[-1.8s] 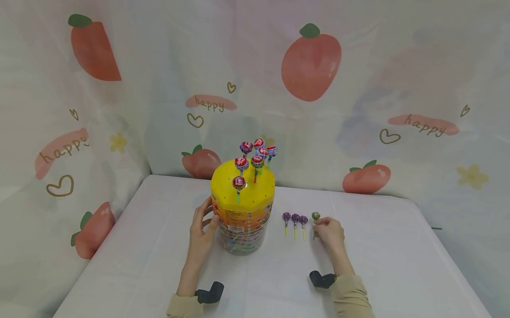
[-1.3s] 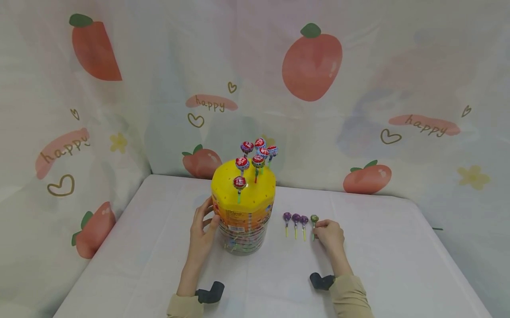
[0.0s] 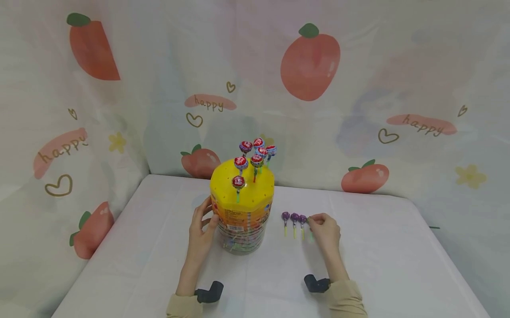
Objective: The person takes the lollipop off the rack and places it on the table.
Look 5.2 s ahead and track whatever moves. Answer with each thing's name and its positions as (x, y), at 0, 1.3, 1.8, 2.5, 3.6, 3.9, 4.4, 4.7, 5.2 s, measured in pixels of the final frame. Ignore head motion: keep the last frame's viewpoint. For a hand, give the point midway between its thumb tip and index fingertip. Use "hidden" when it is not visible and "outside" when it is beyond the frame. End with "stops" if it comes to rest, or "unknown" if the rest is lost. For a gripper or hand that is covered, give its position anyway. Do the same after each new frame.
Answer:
green and red lollipop with green stick: (238, 183) (238, 183) (238, 183) (238, 183) (241, 180) (249, 179) (270, 189) (282, 197) (298, 207)
right hand: (320, 219) (290, 187) (276, 184) (251, 187) (251, 180) (258, 179) (278, 189) (290, 197) (307, 208)

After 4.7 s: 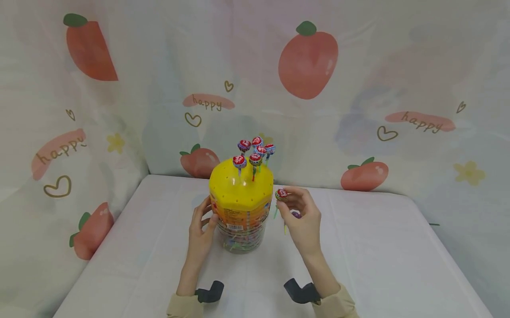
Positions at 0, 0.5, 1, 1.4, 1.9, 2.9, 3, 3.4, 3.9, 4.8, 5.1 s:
green and red lollipop with green stick: (281, 195) (298, 206) (313, 211) (317, 217) (319, 220) stops
right hand: (289, 196) (306, 206) (321, 212) (326, 217) (330, 220) (332, 222) (332, 222) (333, 219) (322, 201) (290, 176) (274, 174)

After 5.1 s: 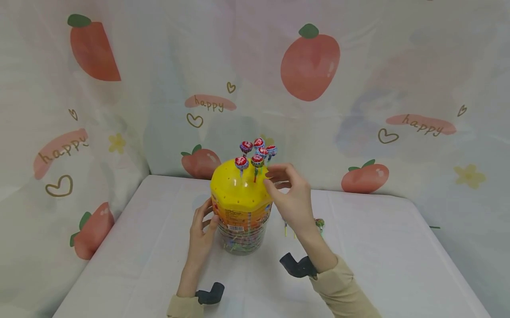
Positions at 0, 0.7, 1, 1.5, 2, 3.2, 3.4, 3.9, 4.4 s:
green lollipop with red stick: (257, 163) (256, 163) (256, 162) (265, 157) (282, 165) (314, 201) (320, 205) (329, 216) (329, 223)
right hand: (275, 175) (265, 172) (266, 170) (273, 167) (288, 174) (322, 208) (328, 212) (338, 223) (340, 230)

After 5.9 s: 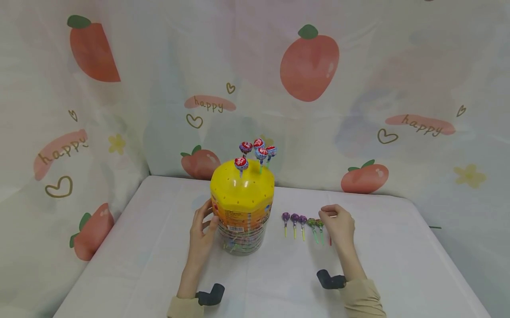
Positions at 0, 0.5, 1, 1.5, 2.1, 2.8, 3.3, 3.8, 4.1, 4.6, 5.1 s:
blue-wrapped lollipop: (241, 164) (241, 164) (241, 164) (241, 164) (242, 164) (242, 163) (247, 159) (265, 169) (277, 179) (290, 199) (295, 219)
right hand: (331, 210) (308, 193) (284, 187) (265, 181) (252, 177) (251, 176) (254, 172) (271, 182) (282, 192) (296, 211) (302, 231)

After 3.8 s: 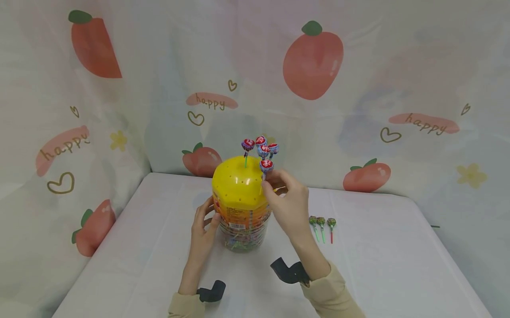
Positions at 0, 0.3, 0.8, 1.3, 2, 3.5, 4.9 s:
blue-wrapped lollipop: (267, 167) (279, 178) (292, 198) (296, 218) (291, 236) (282, 239) (282, 239)
right hand: (273, 180) (284, 190) (298, 210) (303, 229) (300, 246) (299, 237) (279, 173)

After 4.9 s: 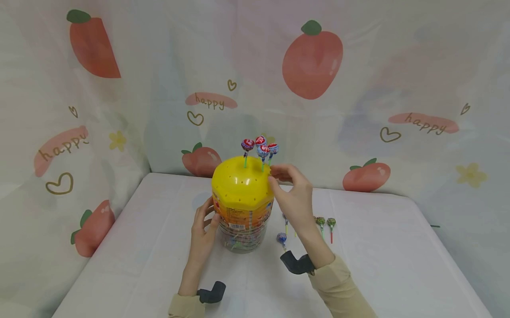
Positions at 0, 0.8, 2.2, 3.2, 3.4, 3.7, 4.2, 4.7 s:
blue-wrapped lollipop: (264, 151) (263, 152) (278, 158) (300, 201) (301, 210) (299, 224) (297, 234) (296, 238)
right hand: (279, 173) (273, 164) (285, 172) (307, 214) (308, 222) (308, 235) (308, 246) (308, 249)

